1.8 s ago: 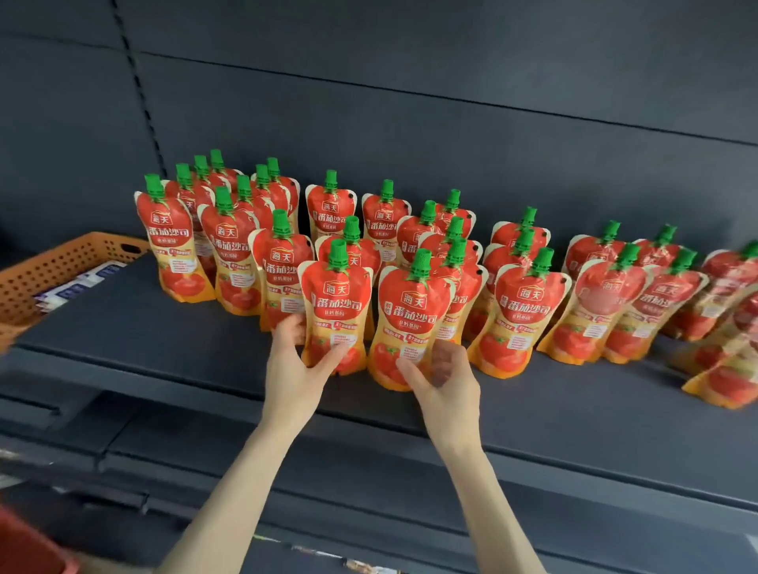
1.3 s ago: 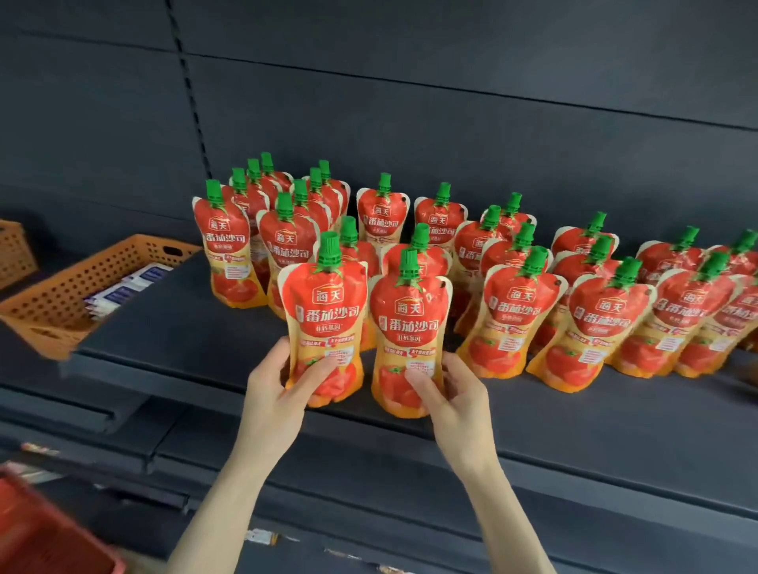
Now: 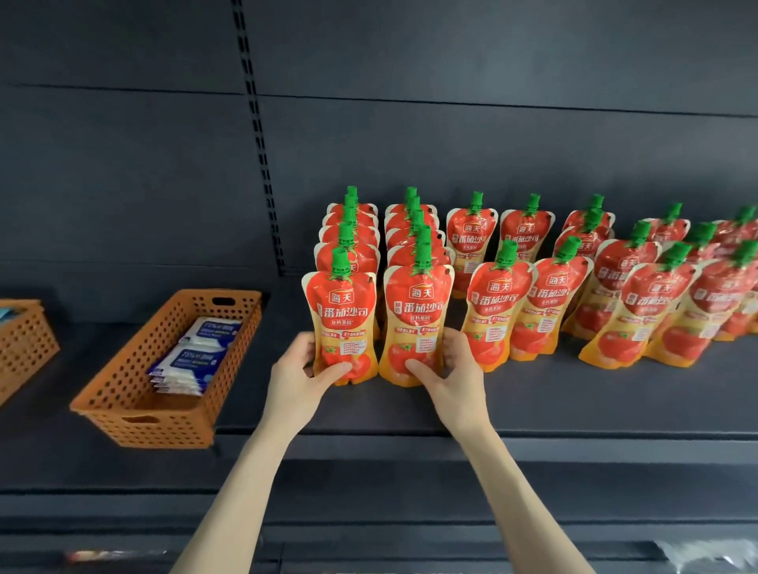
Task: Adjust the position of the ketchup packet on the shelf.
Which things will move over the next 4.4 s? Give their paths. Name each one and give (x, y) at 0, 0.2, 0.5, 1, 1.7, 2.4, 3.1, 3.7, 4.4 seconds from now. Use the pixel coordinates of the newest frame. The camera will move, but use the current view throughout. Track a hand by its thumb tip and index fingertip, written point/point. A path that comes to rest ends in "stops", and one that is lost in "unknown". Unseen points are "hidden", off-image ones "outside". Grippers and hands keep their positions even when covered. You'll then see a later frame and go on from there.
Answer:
red ketchup pouch with green cap: (548, 307) (548, 307) (548, 307) (548, 307) (548, 307) (548, 307) (548, 307) (548, 307) (528, 307)
left hand: (352, 364)/(337, 342) (351, 364)/(336, 341) (351, 365)/(336, 339) (351, 367)/(336, 343) (351, 365)/(337, 340) (350, 365)/(335, 340) (347, 369)/(328, 340) (482, 375)/(482, 363) (525, 258)/(499, 254)
right hand: (407, 359)/(429, 331) (409, 361)/(425, 335) (404, 365)/(425, 334) (406, 366)/(424, 338) (411, 365)/(429, 334) (413, 364)/(429, 336) (423, 369)/(443, 337) (585, 364)/(576, 359) (553, 247)/(549, 227)

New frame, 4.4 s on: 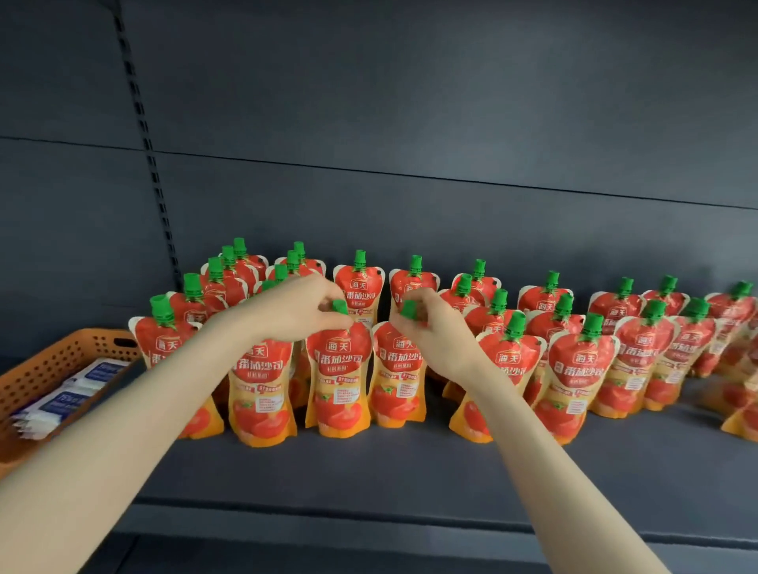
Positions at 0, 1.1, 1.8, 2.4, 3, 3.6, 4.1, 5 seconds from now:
red ketchup pouch with green cap: (339, 376) (351, 320) (354, 318) (354, 315) (353, 313) (352, 313) (365, 296) (365, 296)
red ketchup pouch with green cap: (399, 370) (400, 326) (408, 325) (406, 322) (406, 321) (405, 322) (408, 300) (408, 300)
left hand: (357, 321)/(344, 315) (365, 279)/(366, 277) (368, 277)/(371, 276) (368, 274)/(371, 274) (368, 274)/(370, 275) (369, 273)/(371, 269) (378, 244)/(379, 239) (539, 361)/(507, 335)
right hand: (391, 311)/(400, 291) (399, 277)/(403, 268) (409, 275)/(407, 273) (408, 273)/(408, 269) (410, 271)/(408, 269) (407, 276)/(409, 265) (421, 254)/(423, 247) (594, 356)/(601, 326)

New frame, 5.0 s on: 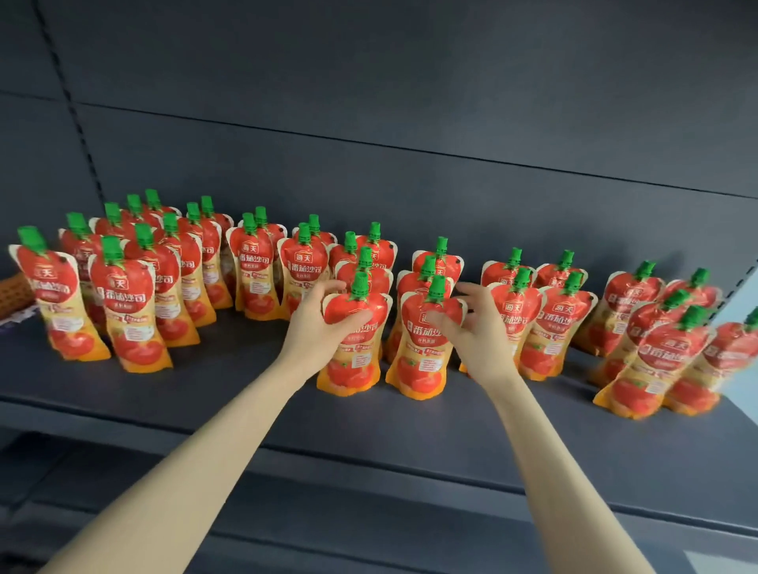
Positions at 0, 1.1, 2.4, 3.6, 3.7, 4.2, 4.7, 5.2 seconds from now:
red ketchup pouch with green cap: (353, 341) (236, 309) (225, 282) (225, 280) (227, 280) (226, 280) (234, 276) (234, 276)
red ketchup pouch with green cap: (424, 344) (280, 309) (274, 290) (279, 290) (279, 290) (276, 289) (285, 274) (285, 274)
left hand: (371, 311)/(352, 286) (245, 286)/(254, 260) (233, 252)/(245, 231) (230, 248)/(250, 230) (231, 248)/(250, 229) (231, 249)/(246, 230) (265, 223)/(269, 218) (361, 226)/(360, 217)
right hand: (427, 310)/(448, 285) (285, 288)/(295, 271) (280, 258)/(289, 238) (284, 255)/(300, 230) (284, 255)/(297, 230) (283, 253)/(297, 229) (321, 225)/(323, 220) (408, 252)/(410, 245)

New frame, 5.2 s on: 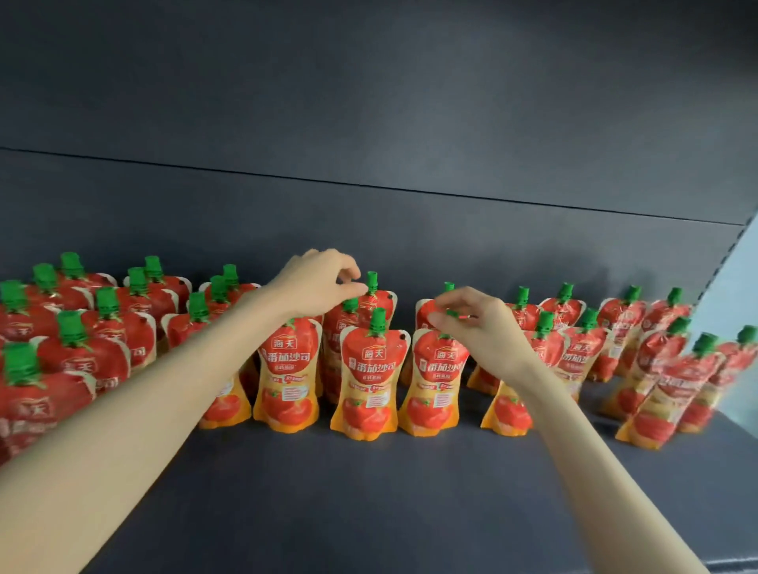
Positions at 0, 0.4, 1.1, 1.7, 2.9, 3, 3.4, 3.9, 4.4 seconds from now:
red ketchup pouch with green cap: (340, 341) (348, 333) (437, 214) (283, 457) (185, 427) (186, 425) (184, 406) (187, 401) (186, 400)
red ketchup pouch with green cap: (435, 380) (441, 379) (513, 281) (386, 436) (285, 414) (285, 411) (279, 400) (283, 395) (285, 395)
left hand: (368, 285)/(361, 271) (368, 300)/(364, 294) (441, 96)/(437, 78) (283, 318)/(286, 294) (193, 463)/(167, 427) (194, 459)/(164, 424) (194, 440)/(158, 407) stops
right hand: (430, 311)/(430, 303) (436, 329)/(442, 332) (512, 195)/(510, 184) (374, 343)/(361, 347) (270, 461)/(291, 432) (268, 457)/(289, 430) (263, 444)/(288, 414) stops

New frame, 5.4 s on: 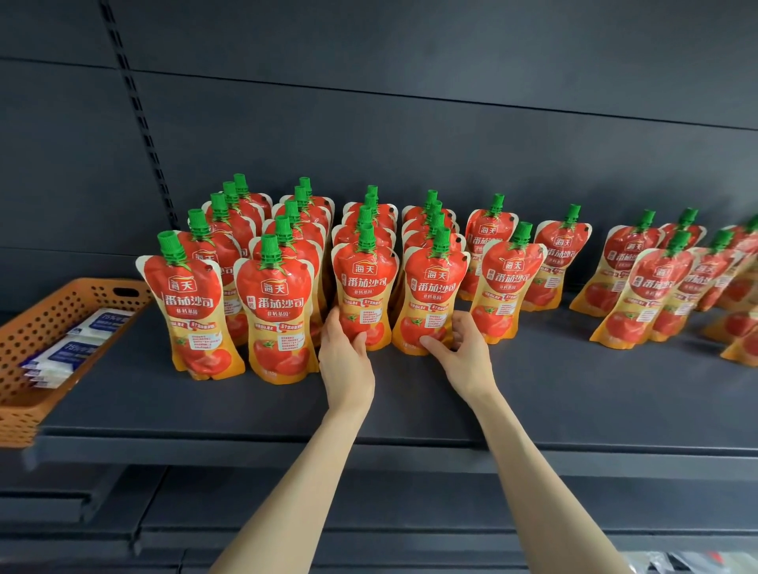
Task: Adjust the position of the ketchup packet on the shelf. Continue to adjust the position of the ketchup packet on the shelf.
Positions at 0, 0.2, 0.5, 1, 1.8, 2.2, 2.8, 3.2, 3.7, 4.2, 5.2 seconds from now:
red ketchup pouch with green cap: (364, 295) (363, 295) (363, 294) (363, 296) (364, 271) stops
red ketchup pouch with green cap: (429, 299) (429, 300) (429, 299) (429, 300) (430, 282) stops
red ketchup pouch with green cap: (642, 296) (642, 296) (642, 296) (642, 296) (642, 296) (642, 296) (636, 301) outside outside (479, 546) (360, 338)
red ketchup pouch with green cap: (746, 343) (746, 343) (746, 343) (746, 343) (746, 343) (746, 343) (745, 320) outside (678, 524) (517, 471) (443, 335)
left hand: (362, 328)/(335, 303) (362, 328)/(335, 303) (363, 328)/(335, 303) (362, 329)/(338, 308) (677, 400)/(678, 388) (723, 350)/(724, 335) (662, 317)/(620, 309) outside outside (493, 550)/(478, 529) (374, 367)/(352, 332)
right hand: (423, 333)/(438, 316) (423, 332)/(439, 317) (424, 332)/(439, 317) (426, 331)/(446, 312) outside/(746, 390) outside outside outside outside/(752, 547) (580, 501)/(554, 490) (424, 364)/(437, 340)

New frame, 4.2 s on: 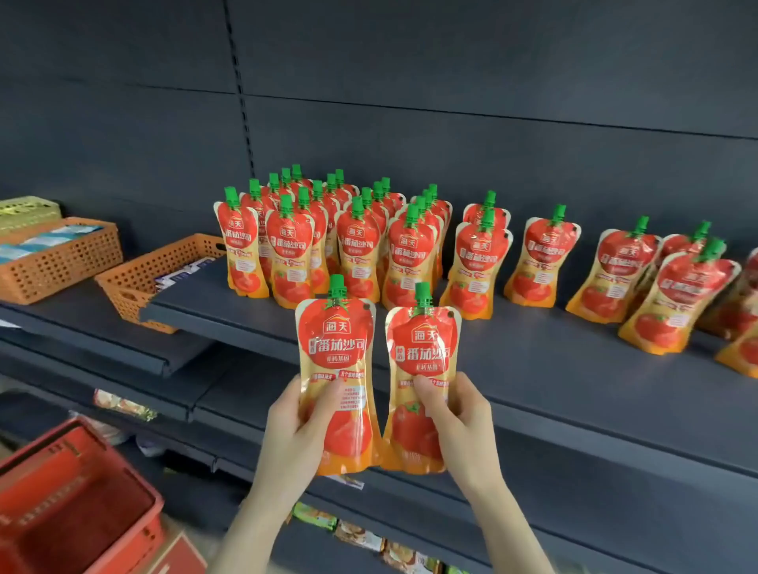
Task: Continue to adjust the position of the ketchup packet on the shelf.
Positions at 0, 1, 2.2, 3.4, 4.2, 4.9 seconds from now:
red ketchup pouch with green cap: (339, 383) (336, 276) (348, 272) stops
red ketchup pouch with green cap: (419, 387) (416, 299) (414, 291) stops
left hand: (342, 383)/(346, 380) (343, 299)/(330, 269) (343, 302)/(325, 269) stops
right hand: (420, 380)/(419, 383) (382, 307)/(398, 293) (386, 310)/(406, 297) stops

